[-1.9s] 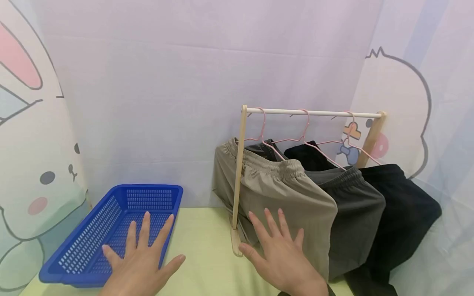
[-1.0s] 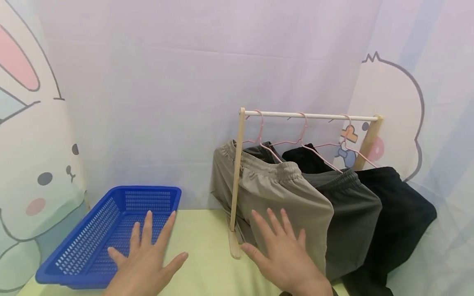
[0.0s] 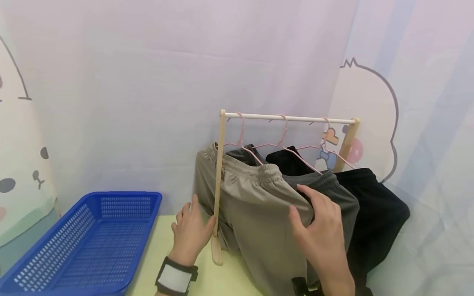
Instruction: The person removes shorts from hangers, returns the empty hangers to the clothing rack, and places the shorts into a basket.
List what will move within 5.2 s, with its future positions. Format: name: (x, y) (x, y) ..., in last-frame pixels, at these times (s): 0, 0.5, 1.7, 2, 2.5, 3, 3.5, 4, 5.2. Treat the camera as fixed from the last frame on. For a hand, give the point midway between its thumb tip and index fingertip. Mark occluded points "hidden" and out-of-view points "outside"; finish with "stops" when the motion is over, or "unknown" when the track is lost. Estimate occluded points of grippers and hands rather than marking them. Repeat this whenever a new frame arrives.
khaki shorts: (256, 218) (256, 218) (254, 214) (254, 213) (255, 213) (259, 211) (270, 213) (287, 218) (309, 229)
pink wire hanger: (241, 146) (241, 146) (241, 146) (240, 146) (242, 144) (250, 137) (266, 136) (292, 138) (324, 148)
left hand: (208, 205) (218, 198) (224, 199) (224, 199) (224, 198) (224, 197) (223, 197) (223, 197) (194, 174)
right hand: (296, 196) (296, 190) (291, 193) (292, 193) (292, 192) (303, 190) (330, 191) (367, 195) (417, 215)

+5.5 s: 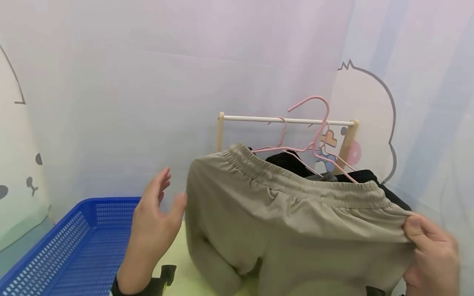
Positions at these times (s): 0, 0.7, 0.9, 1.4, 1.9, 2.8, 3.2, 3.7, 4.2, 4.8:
khaki shorts: (296, 235) (238, 246) (231, 251) (223, 252) (220, 252) (220, 254) (218, 255) stops
pink wire hanger: (312, 148) (245, 165) (230, 173) (222, 175) (222, 176) (228, 180) (225, 181) (225, 182) (223, 183) (220, 186)
left hand: (181, 178) (160, 195) (161, 200) (161, 204) (162, 204) (166, 209) (167, 206) (166, 205) (171, 207) (173, 208)
right hand: (404, 210) (324, 200) (311, 201) (300, 203) (291, 193) (277, 203) (276, 204) (275, 206) (274, 207) (272, 209)

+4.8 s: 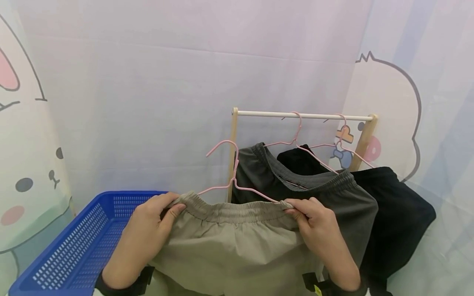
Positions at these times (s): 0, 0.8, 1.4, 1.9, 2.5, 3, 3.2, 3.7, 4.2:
khaki shorts: (233, 254) (227, 255) (220, 259) (220, 259) (217, 258) stops
pink wire hanger: (234, 183) (226, 187) (212, 196) (212, 196) (207, 195) (203, 193) (203, 194) (201, 193) (199, 192)
left hand: (189, 203) (194, 206) (200, 207) (200, 207) (195, 204) (190, 202) stops
right hand: (286, 207) (279, 210) (268, 215) (268, 215) (271, 213) (284, 214) (289, 217) (294, 220) (297, 221)

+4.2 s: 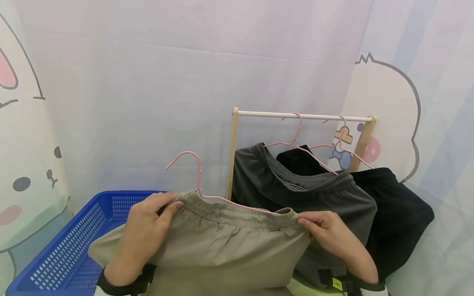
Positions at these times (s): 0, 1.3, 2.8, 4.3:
pink wire hanger: (199, 192) (192, 187) (190, 183) (196, 191)
right hand: (297, 221) (297, 222) (291, 212) (286, 208)

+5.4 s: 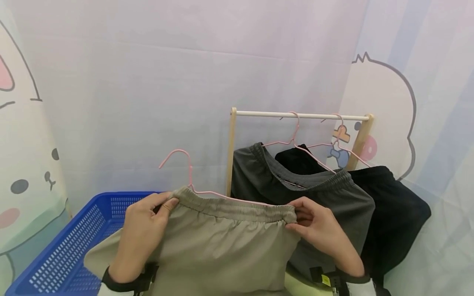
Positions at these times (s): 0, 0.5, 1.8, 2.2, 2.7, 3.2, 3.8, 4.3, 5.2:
khaki shorts: (210, 254) (207, 251) (194, 255) (192, 260) (201, 263) (207, 264) (208, 265) (205, 263) (201, 261)
pink wire hanger: (192, 188) (188, 186) (185, 183) (191, 186) (209, 195) (223, 202) (227, 202) (247, 190) (287, 178)
left hand: (182, 197) (180, 198) (179, 196) (183, 197) (198, 208) (209, 215) (212, 214) (207, 209) (195, 203)
right hand: (288, 217) (288, 210) (264, 260) (265, 250) (274, 209) (256, 211) (259, 211) (279, 203) (317, 196)

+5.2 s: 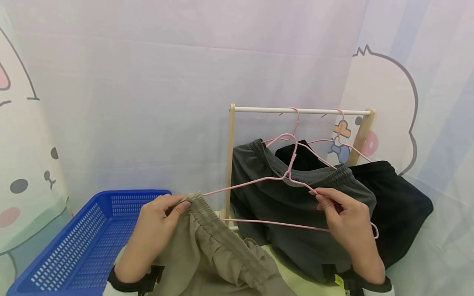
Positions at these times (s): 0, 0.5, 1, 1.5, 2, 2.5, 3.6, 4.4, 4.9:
khaki shorts: (201, 259) (198, 259) (193, 259) (203, 264) (216, 270) (226, 274) (230, 277) stops
pink wire hanger: (287, 175) (305, 175) (317, 173) (318, 172) (316, 171) (306, 174) (308, 173) (345, 167) (341, 166)
left hand: (194, 201) (191, 202) (180, 201) (194, 214) (220, 232) (229, 236) (164, 203) (185, 183) (226, 176)
right hand: (317, 193) (335, 194) (345, 194) (346, 192) (343, 192) (335, 193) (338, 194) (374, 194) (369, 194)

